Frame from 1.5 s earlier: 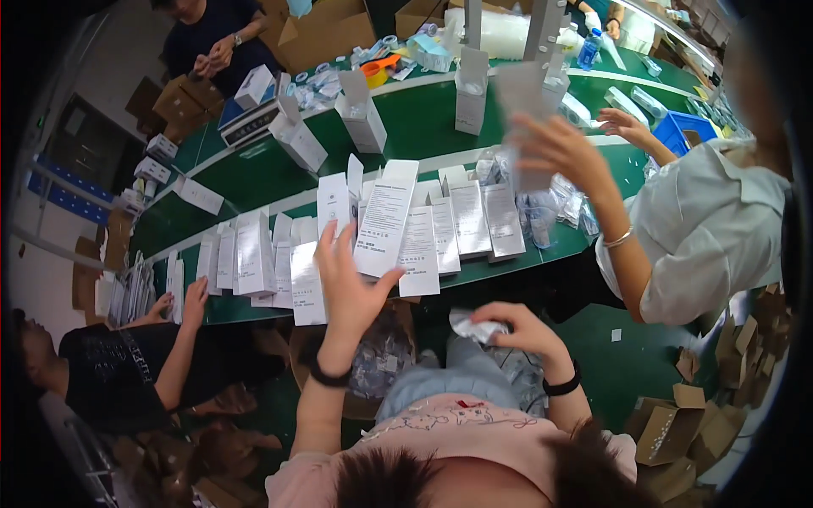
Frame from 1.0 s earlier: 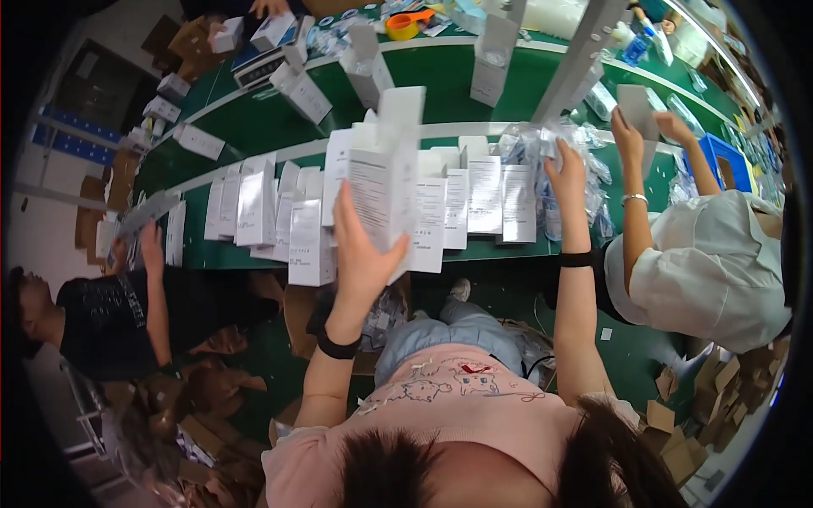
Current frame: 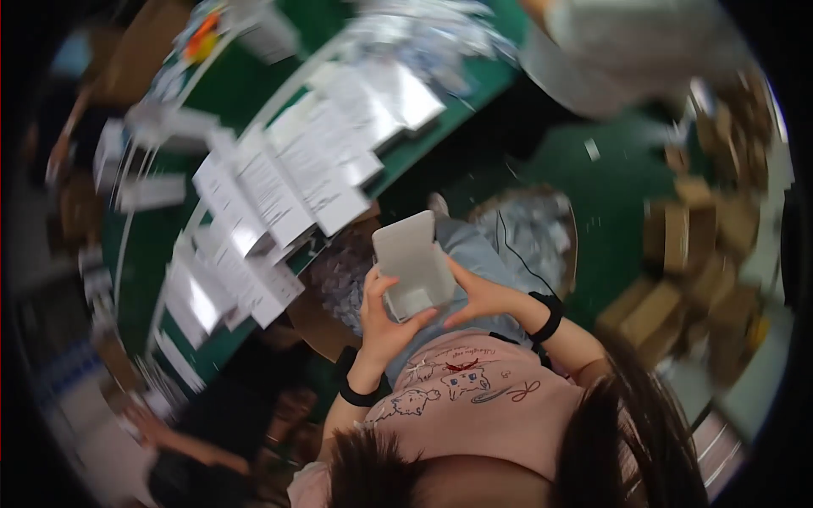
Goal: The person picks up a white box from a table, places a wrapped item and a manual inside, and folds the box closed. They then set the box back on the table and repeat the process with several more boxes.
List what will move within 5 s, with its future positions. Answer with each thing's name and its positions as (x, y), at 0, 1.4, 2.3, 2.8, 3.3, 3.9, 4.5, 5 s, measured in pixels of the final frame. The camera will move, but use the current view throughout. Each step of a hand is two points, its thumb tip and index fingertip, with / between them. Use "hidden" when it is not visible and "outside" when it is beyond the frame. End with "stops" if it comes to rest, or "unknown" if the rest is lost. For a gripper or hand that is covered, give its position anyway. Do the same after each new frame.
white box with open flap: (413, 269) (475, 241) (518, 258) (420, 256) (454, 215) (448, 249) (426, 271) (425, 305)
bubble-wrapped item: hidden (490, 217) (592, 273) (478, 202) (513, 216) (451, 259) (433, 276) (431, 309)
left hand: (432, 313)/(395, 279) (475, 257)/(466, 229) (516, 295)/(504, 267) (459, 276)/(416, 254) (488, 281)/(440, 255) (477, 279)/(430, 261) (448, 303)/(413, 295) (442, 332)/(413, 320)
right hand: (447, 325)/(432, 250) (487, 217)/(502, 216) (586, 282)/(615, 259) (478, 207)/(546, 164) (536, 192)/(581, 158) (472, 287)/(466, 249) (483, 193)/(478, 140) (468, 95)/(474, 91)

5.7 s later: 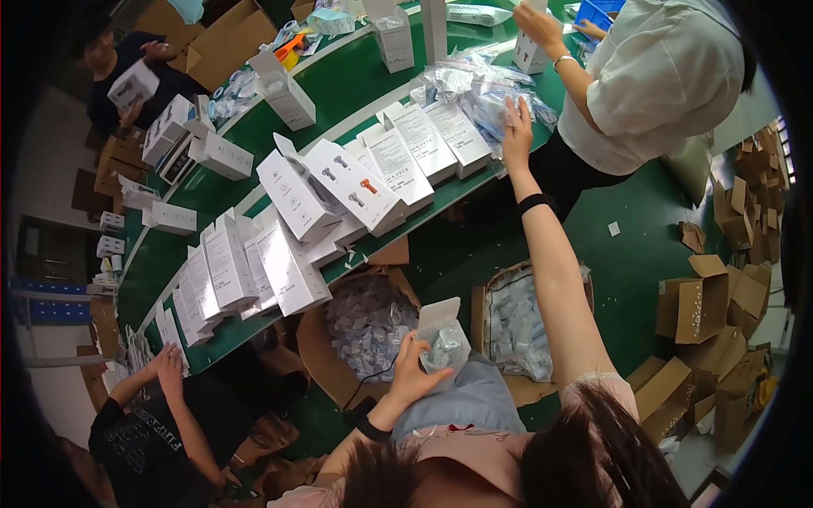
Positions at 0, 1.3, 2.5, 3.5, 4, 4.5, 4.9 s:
white box with open flap: (443, 340) (479, 477) (469, 494) (348, 56) (247, 148) stops
bubble-wrapped item: (446, 345) (471, 427) (469, 419) hidden hidden hidden hidden
clear bag with manual and accessories: (500, 117) (551, 449) (469, 438) hidden hidden hidden hidden
white box with printed text: hidden hidden hidden hidden (269, 230) (286, 218) (398, 359)
white box with icons: (296, 194) (296, 194) (296, 194) (296, 194) (296, 194) (315, 183) (438, 323)
white box with fan pictures: (354, 184) (354, 184) (354, 184) (354, 184) (348, 145) (349, 157) (486, 301)
left hand: (451, 370)/(429, 348) (462, 437)/(456, 431) (446, 445)/(438, 432) (308, 299)/(275, 289) (299, 237)/(247, 234) (288, 224)/(266, 211) (410, 377)/(369, 343)
right hand: (515, 119)/(512, 99) (544, 458)/(553, 417) (485, 446)/(491, 379) (365, 72)/(388, 42) (342, 169)/(361, 116) (351, 166)/(357, 142) (489, 324)/(487, 283)

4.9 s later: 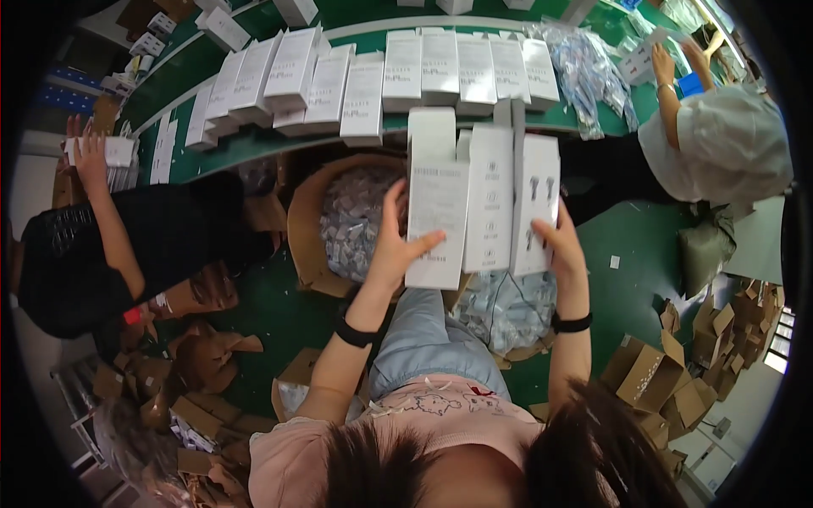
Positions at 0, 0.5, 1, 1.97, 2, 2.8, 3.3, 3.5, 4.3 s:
white box with printed text: (436, 213) (412, 341) (343, 290) hidden hidden hidden hidden hidden hidden
white box with icons: (489, 197) (449, 325) (371, 272) hidden hidden hidden hidden hidden hidden
white box with fan pictures: (536, 203) (483, 327) (404, 267) (535, 50) stops
bunch of white boxes: (473, 67) (473, 67) (473, 67) (473, 67) (473, 67) (456, 59) (436, 44) (412, 129) (382, 190)
left hand: (441, 237)/(409, 186) (418, 355)/(395, 322) (353, 308)/(328, 290) (376, 137)/(368, 122) (390, 115)/(379, 96) (425, 60)/(409, 39) (393, 65)/(362, 18) (380, 204)/(336, 153) (372, 56)/(349, 37)
right hand: (534, 222)/(540, 190) (482, 337)/(488, 314) (410, 266)/(421, 252) (489, 109)/(510, 94) (491, 93)/(516, 80) (486, 84)/(495, 83) (487, 98)/(492, 82) (461, 201)/(468, 162) (430, 73)/(446, 62)

